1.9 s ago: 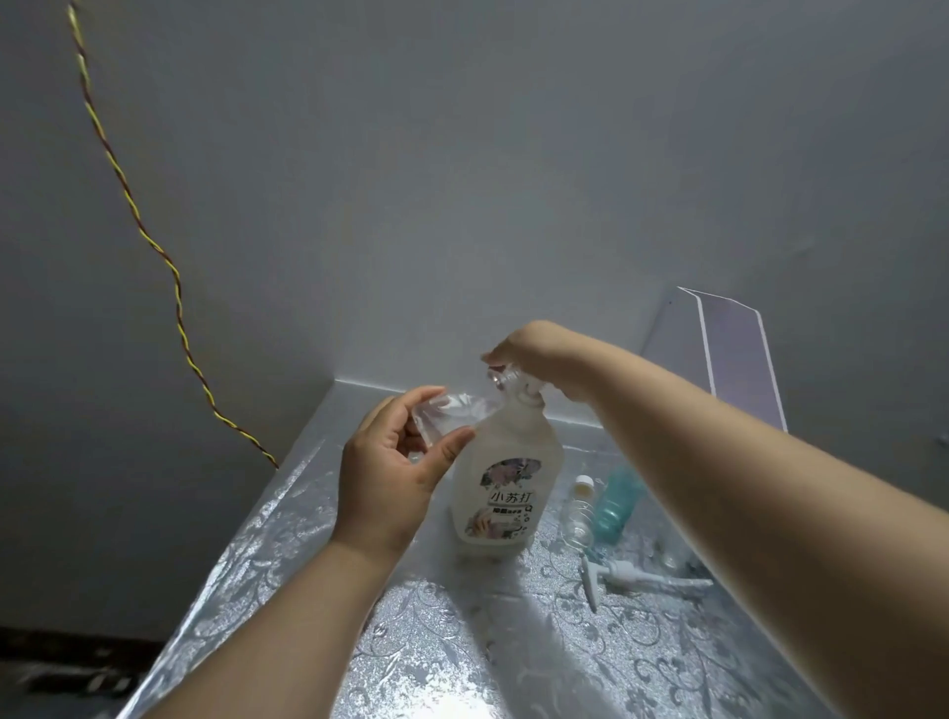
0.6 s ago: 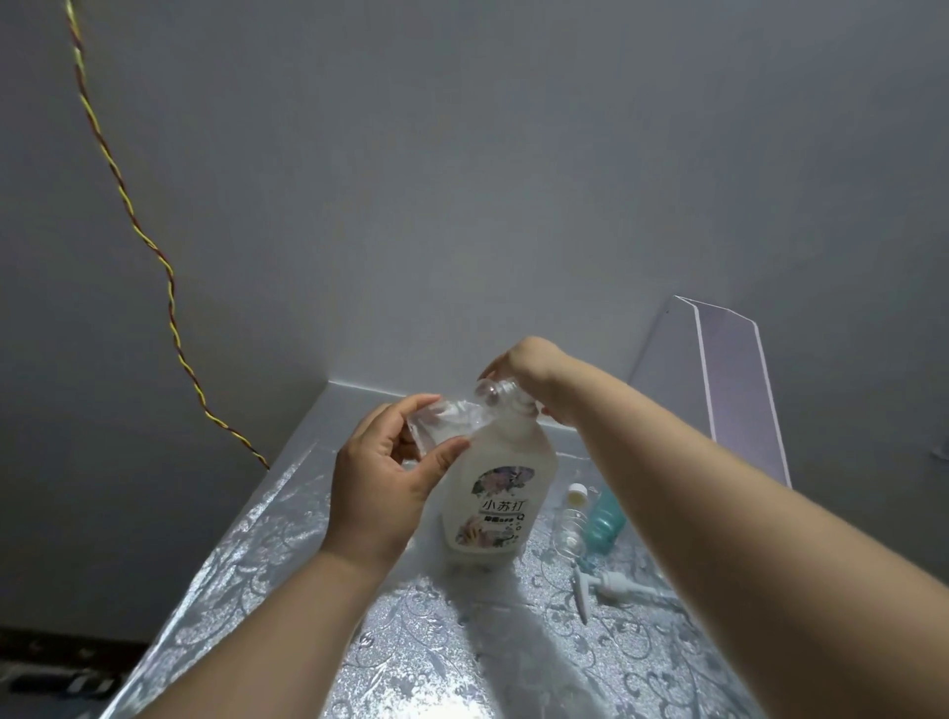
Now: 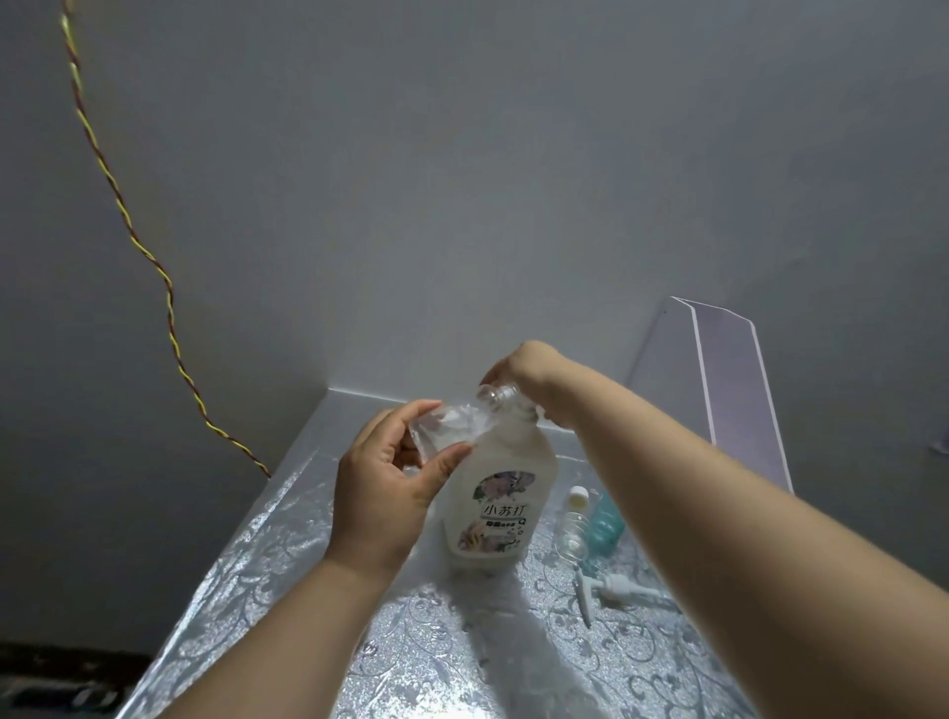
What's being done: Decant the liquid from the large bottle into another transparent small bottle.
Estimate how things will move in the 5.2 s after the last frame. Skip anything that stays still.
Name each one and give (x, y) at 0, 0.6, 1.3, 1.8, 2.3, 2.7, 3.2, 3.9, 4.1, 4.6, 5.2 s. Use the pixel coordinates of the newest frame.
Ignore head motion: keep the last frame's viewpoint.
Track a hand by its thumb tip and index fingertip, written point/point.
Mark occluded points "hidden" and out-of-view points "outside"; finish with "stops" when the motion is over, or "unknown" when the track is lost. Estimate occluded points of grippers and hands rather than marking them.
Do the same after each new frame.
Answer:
right hand: (490, 385)/(485, 382) (495, 383)/(481, 381) (482, 372)/(485, 373) (487, 360)/(488, 374) (485, 386)/(487, 384) (482, 346)/(486, 365) (485, 382)/(486, 382) (503, 377)/(500, 377) (501, 349)/(492, 372) (490, 382)/(493, 381) (493, 380)/(497, 377)

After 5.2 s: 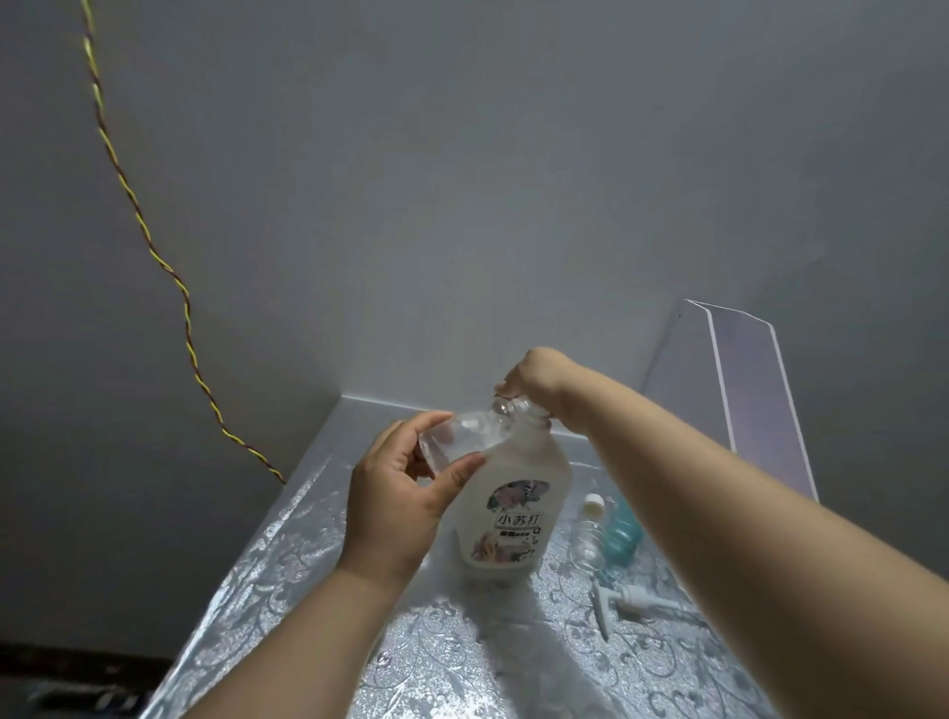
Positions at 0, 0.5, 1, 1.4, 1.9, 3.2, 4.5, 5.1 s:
left hand: (484, 458)/(456, 416) (490, 456)/(464, 423) (488, 463)/(474, 433) (486, 461)/(466, 433) (492, 461)/(479, 436) (493, 470)/(481, 432) (489, 468)/(484, 433) (482, 464)/(470, 433)
right hand: (505, 386)/(509, 383) (500, 374)/(505, 383) (507, 372)/(498, 388) (501, 392)/(500, 391) (501, 382)/(487, 387) (505, 373)/(491, 386) (501, 377)/(495, 382) (508, 388)/(487, 397)

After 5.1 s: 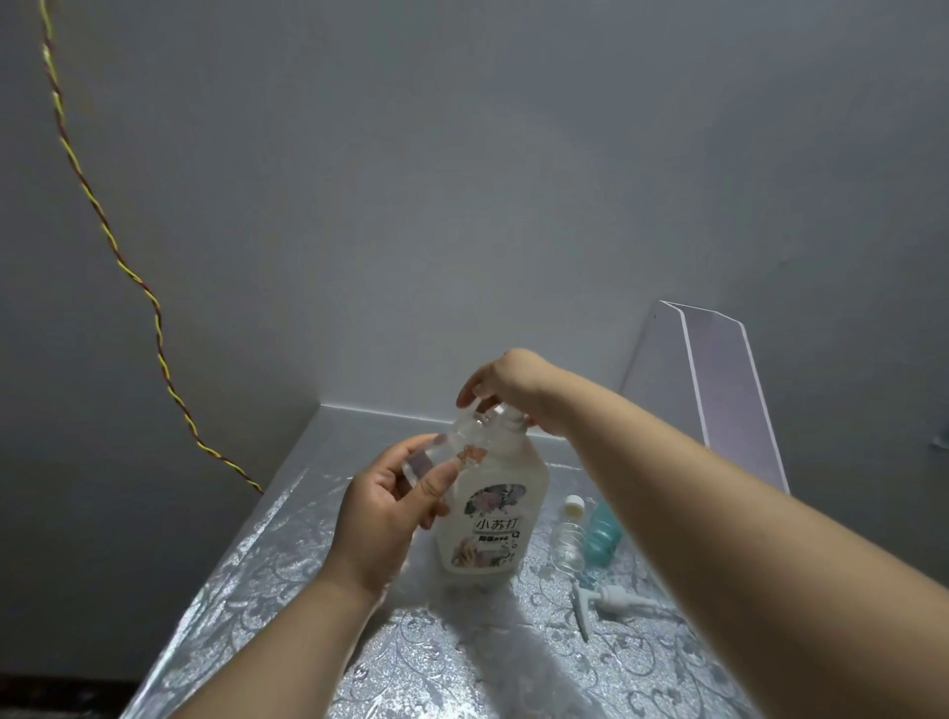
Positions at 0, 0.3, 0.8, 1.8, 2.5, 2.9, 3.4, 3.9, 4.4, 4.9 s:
clear bottle with orange cartoon print: (448, 449) (448, 450) (449, 447) (450, 447) (448, 448) (439, 450) (440, 448) (482, 479) (547, 553) (542, 559)
small white pump head with tube: (612, 602) (612, 602) (612, 602) (612, 602) (612, 602) (612, 602) (612, 602) (620, 609) (652, 474) (641, 368)
left hand: (457, 469)/(447, 438) (454, 469)/(452, 442) (456, 469)/(456, 437) (469, 467)/(453, 440) (449, 475)/(447, 437) (447, 467)/(453, 437) (448, 471)/(446, 442) (487, 513)/(480, 484) (564, 595)/(547, 548) (563, 600)/(543, 539)
right hand: (485, 392)/(464, 402) (472, 376)/(460, 396) (483, 383)/(463, 389) (488, 389)/(470, 396) (485, 390)/(471, 394) (518, 294)/(481, 339) (599, 459)/(595, 464) (633, 579)/(613, 555) (642, 476)/(638, 487) (628, 369)/(631, 360)

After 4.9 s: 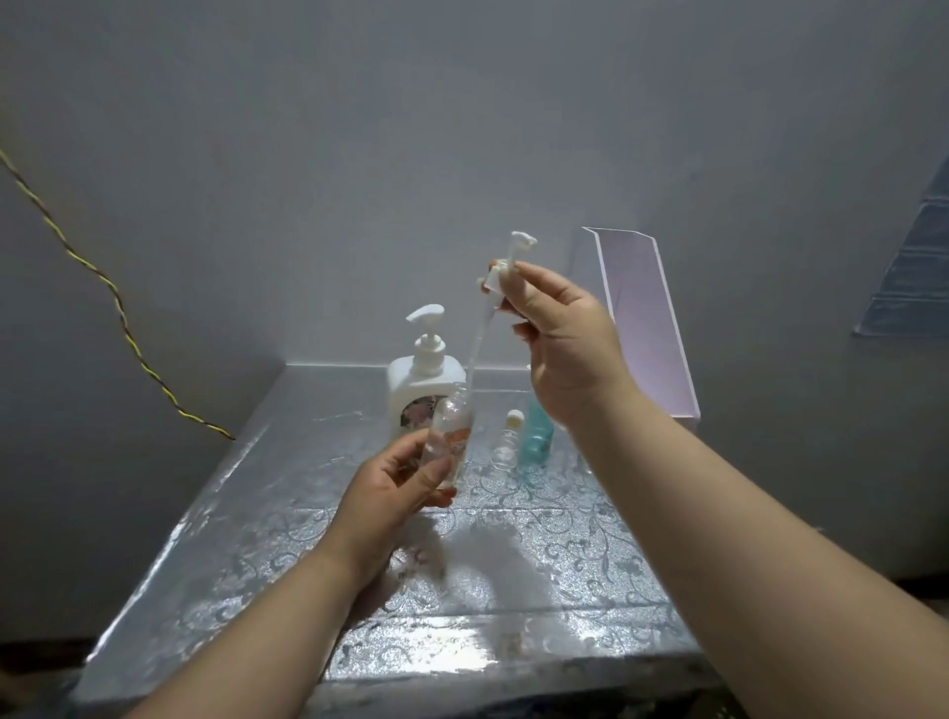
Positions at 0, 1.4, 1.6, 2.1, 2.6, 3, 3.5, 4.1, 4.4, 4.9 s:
clear bottle with orange cartoon print: (448, 440) (408, 442) (401, 442) (400, 441) (406, 444) (399, 446) (398, 444) (393, 444) (397, 445) (499, 426)
small white pump head with tube: (501, 273) (466, 375) (459, 372) (452, 375) (468, 375) (464, 379) (462, 374) (458, 376) (460, 376) (539, 366)
left hand: (456, 462)/(456, 431) (450, 463)/(453, 427) (447, 455)/(452, 429) (450, 453)/(457, 431) (455, 455)/(457, 434) (451, 461)/(461, 436) (450, 467)/(464, 442) (445, 473)/(468, 471) (443, 469)/(471, 468) (402, 431)/(430, 413)
right hand: (497, 276)/(498, 268) (432, 381)/(444, 374) (435, 382)/(451, 369) (437, 379)/(434, 372) (431, 387)/(459, 384) (427, 401)/(446, 378) (439, 385)/(434, 381) (434, 366)/(470, 390) (439, 366)/(460, 392) (516, 377)/(533, 371)

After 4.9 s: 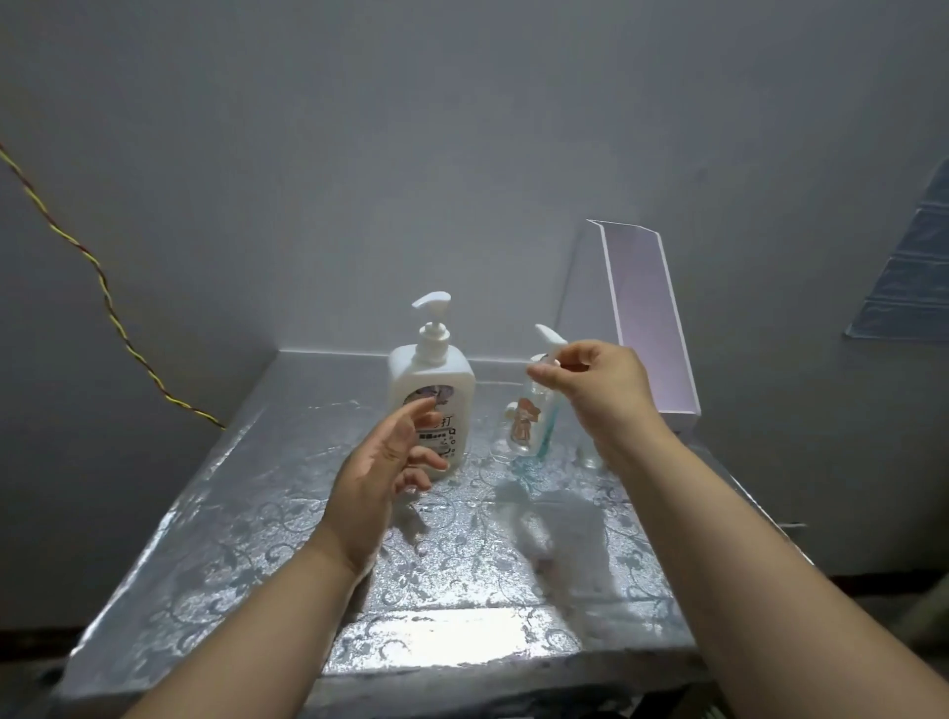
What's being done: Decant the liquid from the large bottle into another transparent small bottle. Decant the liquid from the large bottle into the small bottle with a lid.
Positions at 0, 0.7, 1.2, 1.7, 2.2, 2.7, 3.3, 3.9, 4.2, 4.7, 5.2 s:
small white pump head with tube: (547, 357) (566, 380) (566, 380) (566, 380) (566, 380) (566, 380) (566, 380) (566, 380) (566, 380) (566, 380) hidden
small plain clear bottle: (503, 439) (503, 439) (492, 444) (496, 392) (420, 420) (386, 438) (389, 448) (391, 450) (389, 443) (378, 422) (353, 335)
small white cap with orange spot: (512, 411) (512, 411) (504, 414) (464, 413) (406, 367) (437, 405) (444, 421) (451, 429) (483, 434) (488, 494) (485, 493)
left hand: (412, 420)/(436, 402) (363, 406)/(393, 400) (291, 397)/(319, 399) (423, 425)/(399, 400) (435, 427)/(437, 395) (430, 443)/(430, 410) (421, 470)/(412, 421) (423, 475)/(416, 422) (412, 462)/(406, 420) (399, 442)/(394, 407) (381, 364)/(367, 320)
right hand: (523, 368)/(540, 362) (570, 361)/(587, 347) (487, 447)/(484, 434) (504, 359)/(510, 376) (445, 393)/(426, 455) (417, 391)/(421, 394) (430, 423)/(437, 420) (442, 433)/(440, 428) (480, 445)/(470, 427) (489, 475)/(481, 438) (459, 276)/(446, 266)

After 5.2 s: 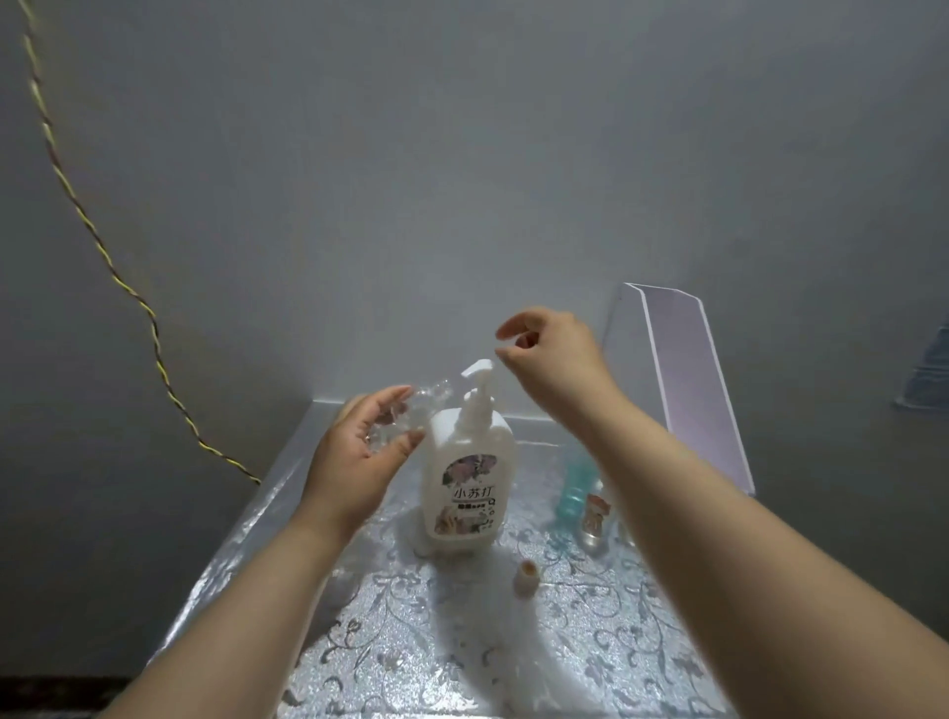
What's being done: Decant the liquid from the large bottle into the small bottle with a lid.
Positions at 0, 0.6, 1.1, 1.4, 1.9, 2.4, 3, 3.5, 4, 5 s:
left hand: (425, 432)/(414, 387) (442, 431)/(416, 388) (440, 438)/(420, 385) (443, 443)/(426, 393) (433, 437)/(412, 401) stops
right hand: (506, 345)/(492, 333) (466, 334)/(456, 337) (470, 358)/(453, 359) (477, 357)/(451, 351) (477, 365)/(467, 366) (478, 344)/(465, 350) (484, 353)/(471, 357) (490, 380)/(477, 378) (467, 366)/(461, 368) (478, 389)/(469, 374)

